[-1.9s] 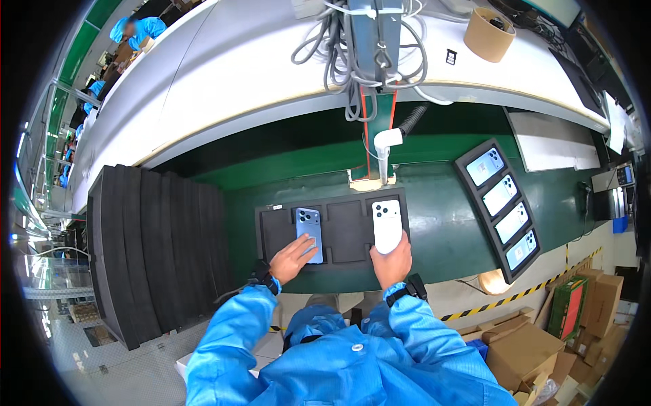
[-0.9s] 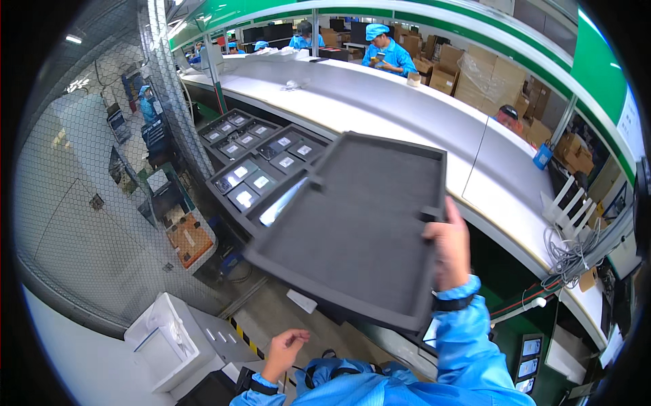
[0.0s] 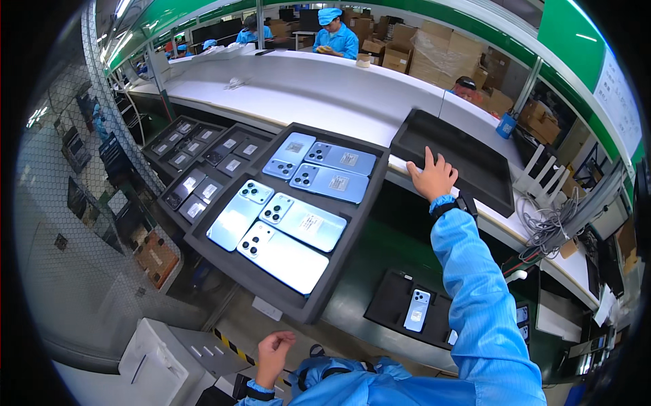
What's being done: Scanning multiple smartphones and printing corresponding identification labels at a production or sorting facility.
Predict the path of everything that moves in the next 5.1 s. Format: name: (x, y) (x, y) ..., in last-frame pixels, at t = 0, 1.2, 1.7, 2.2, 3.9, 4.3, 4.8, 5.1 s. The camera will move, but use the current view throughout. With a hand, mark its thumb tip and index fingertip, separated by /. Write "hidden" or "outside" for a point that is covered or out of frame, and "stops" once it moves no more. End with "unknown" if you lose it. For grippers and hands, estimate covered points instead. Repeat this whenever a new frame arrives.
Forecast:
light blue smartphone: (417, 311) (417, 311) (417, 311) (417, 311) (485, 350) (515, 332) (490, 341) (465, 343)
pale silver-blue smartphone: (460, 326) (460, 326) (460, 326) (460, 326) (509, 375) (513, 376) (507, 374) (498, 356)
light blue smartphone: (240, 215) (322, 391) (364, 301) (372, 299) (459, 334) (506, 311) (475, 323) (442, 332)
light blue smartphone: (302, 222) (437, 342) (415, 324) (417, 322) (474, 367) (497, 356) (487, 359) (470, 353)
black four-slot foam tray: (422, 313) (422, 313) (422, 313) (422, 313) (482, 359) (508, 345) (490, 349) (469, 347)
black four-slot foam tray with phones: (522, 323) (522, 323) (522, 323) (522, 323) (522, 323) (511, 355) hidden hidden
large black foam tray lid: (453, 160) (465, 171) stops
left hand: (290, 342)/(292, 336) (307, 396)/(323, 387) (374, 305)/(368, 292) (388, 314)/(384, 294) (454, 334)/(447, 320) (504, 308)/(504, 292) (465, 325)/(461, 318) (429, 359)/(431, 340)
right hand: (411, 164)/(429, 150) (444, 340)/(452, 337) (420, 337)/(436, 323) (412, 329)/(435, 316) (501, 386)/(501, 388) (499, 390)/(502, 392) (495, 390)/(497, 386) (495, 376)/(495, 370)

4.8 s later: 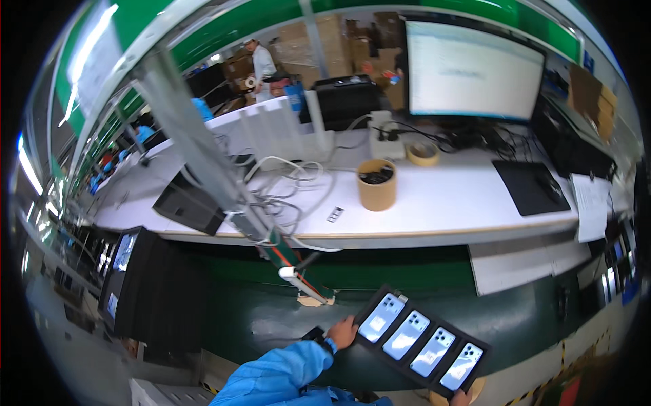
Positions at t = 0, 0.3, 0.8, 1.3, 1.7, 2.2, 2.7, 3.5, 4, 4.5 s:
light blue smartphone: (406, 335) (350, 351) (308, 348) (308, 342) (295, 341) (419, 342) (442, 335) (434, 339) (456, 338) (456, 338)
pale silver-blue smartphone: (461, 366) (421, 354) (375, 349) (375, 369) (357, 364) (478, 331) (501, 321) (494, 324) (504, 322) (504, 322)
light blue smartphone: (381, 318) (315, 344) (272, 341) (273, 328) (271, 334) (395, 347) (416, 342) (410, 343) (441, 330) (441, 330)
light blue smartphone: (432, 351) (386, 355) (345, 353) (343, 355) (323, 351) (447, 336) (472, 329) (464, 332) (479, 330) (479, 330)
black four-slot foam tray: (420, 342) (370, 351) (330, 348) (332, 348) (319, 344) (429, 336) (451, 332) (441, 336) (453, 336) (448, 337)
black four-slot foam tray with phones: hidden hidden hidden hidden hidden (427, 367) (451, 356) (445, 358) (462, 361) (462, 361)
black handheld barcode scanner: (563, 300) (563, 300) (563, 300) (563, 300) (563, 300) (563, 300) (563, 300) (563, 300) (549, 302) (534, 354)
left hand: (356, 327)/(352, 320) (308, 374)/(305, 354) (279, 363)/(270, 351) (271, 341)/(276, 344) (259, 334)/(262, 336) (359, 358)/(354, 359) (401, 346)/(389, 340) (396, 352)/(379, 346) (434, 366)/(424, 355) (447, 314)/(436, 311)
right hand: (456, 388)/(463, 379) (435, 376)/(438, 367) (362, 380)/(367, 368) (378, 395)/(378, 391) (353, 401)/(374, 389) (488, 359)/(495, 353) outside (552, 346)/(558, 338) (539, 309)/(538, 312) (522, 364)/(522, 362)

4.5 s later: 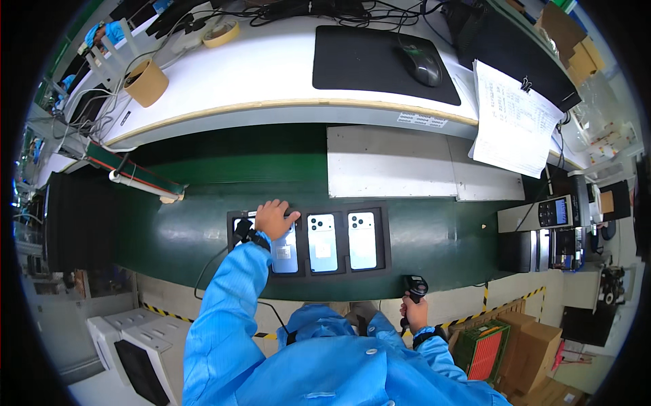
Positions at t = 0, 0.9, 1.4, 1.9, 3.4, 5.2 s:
light blue smartphone: (285, 249) (244, 276) (281, 307) (347, 250) (309, 249) (343, 233)
pale silver-blue smartphone: (362, 240) (219, 204) (255, 231) (267, 243) (236, 240) (265, 245)
light blue smartphone: (247, 222) (250, 308) (291, 336) (384, 253) (351, 252) (377, 244)
light blue smartphone: (322, 243) (233, 240) (268, 270) (306, 245) (270, 243) (303, 241)
black four-slot foam tray: (306, 242) (242, 257) (276, 286) (325, 248) (295, 246) (325, 244)
black four-slot foam tray with phones: (313, 274) (313, 274) (301, 238) (240, 247) hidden hidden
black handheld barcode scanner: (413, 293) (395, 279) (312, 228) (416, 230) (396, 251) (443, 245)
left hand: (297, 214)/(286, 209) (220, 278)/(218, 279) (255, 313)/(246, 301) (342, 298)/(334, 290) (224, 247)/(224, 250) (383, 237)/(375, 210)
right hand: (404, 298)/(406, 294) (392, 286)/(394, 285) (307, 238)/(308, 235) (396, 231)/(400, 207) (390, 261)/(384, 251) (473, 241)/(480, 237)

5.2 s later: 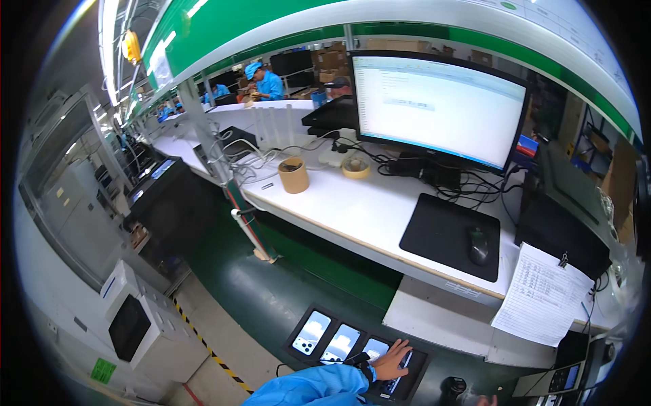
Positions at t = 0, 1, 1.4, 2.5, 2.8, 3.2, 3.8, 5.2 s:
light blue smartphone: (398, 373) (399, 370) (401, 375) (395, 372) (413, 376) (417, 366) (386, 366) (400, 371)
white printed label: hidden hidden hidden (548, 405) (548, 403) (548, 401) (547, 397) (412, 379)
left hand: (406, 369)/(410, 347) (407, 371)/(411, 347) (412, 374)/(414, 350) (399, 370)/(404, 346) (421, 376)/(425, 351) (423, 372)/(420, 353) (387, 363)/(396, 343) (287, 387)/(295, 378)
right hand: (484, 398)/(493, 396) outside/(333, 402) outside (277, 400)/(273, 391) outside outside outside/(544, 401) (417, 395)/(414, 398)

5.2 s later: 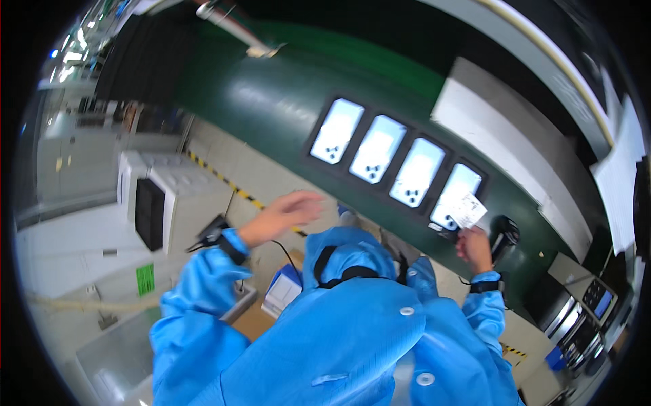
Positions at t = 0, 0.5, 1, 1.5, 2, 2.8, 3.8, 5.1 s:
left hand: (312, 220)/(322, 204) (156, 278)/(162, 278) (269, 278)/(278, 278) (251, 302)/(255, 303) (287, 236)/(285, 239) (276, 231)/(283, 218) (215, 318)/(214, 317) (396, 352)/(408, 345)
right hand: (465, 233)/(461, 236) (442, 278)/(443, 284) (389, 344)/(390, 342) (357, 349)/(354, 346) (379, 297)/(381, 305) (377, 229)/(378, 230) (235, 344)/(237, 344) (414, 367)/(417, 340)

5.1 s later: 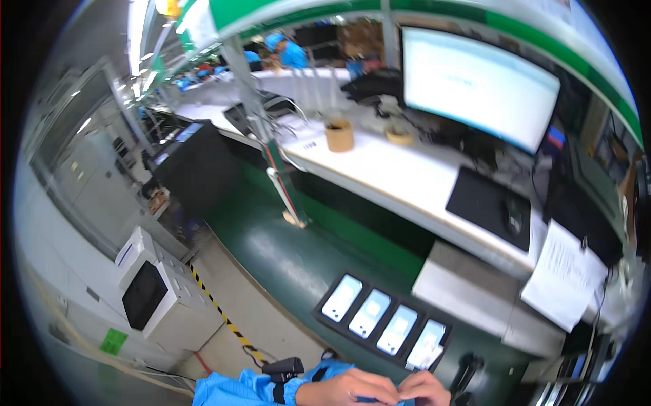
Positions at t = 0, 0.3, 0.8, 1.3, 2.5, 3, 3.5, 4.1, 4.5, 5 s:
black handheld barcode scanner: (467, 373) (467, 373) (467, 373) (467, 373) (467, 373) (467, 373) (467, 373) (414, 347) (431, 345) hidden
white printed label: (426, 355) (426, 355) (426, 355) (426, 355) (426, 355) (448, 374) hidden hidden hidden hidden
left hand: outside/(390, 403) outside (278, 371)/(280, 377) (290, 355)/(291, 357) (416, 350)/(423, 330) (424, 353)/(428, 323) (417, 347)/(422, 323) (348, 325)/(347, 307) (361, 332)/(365, 315) (409, 350)/(408, 325)
right hand: outside/(396, 399) outside/(397, 402) outside outside (427, 364)/(449, 349) (459, 372)/(463, 370) (434, 342)/(439, 335) (404, 351)/(425, 342) (422, 349)/(441, 343) (447, 355)/(462, 341)

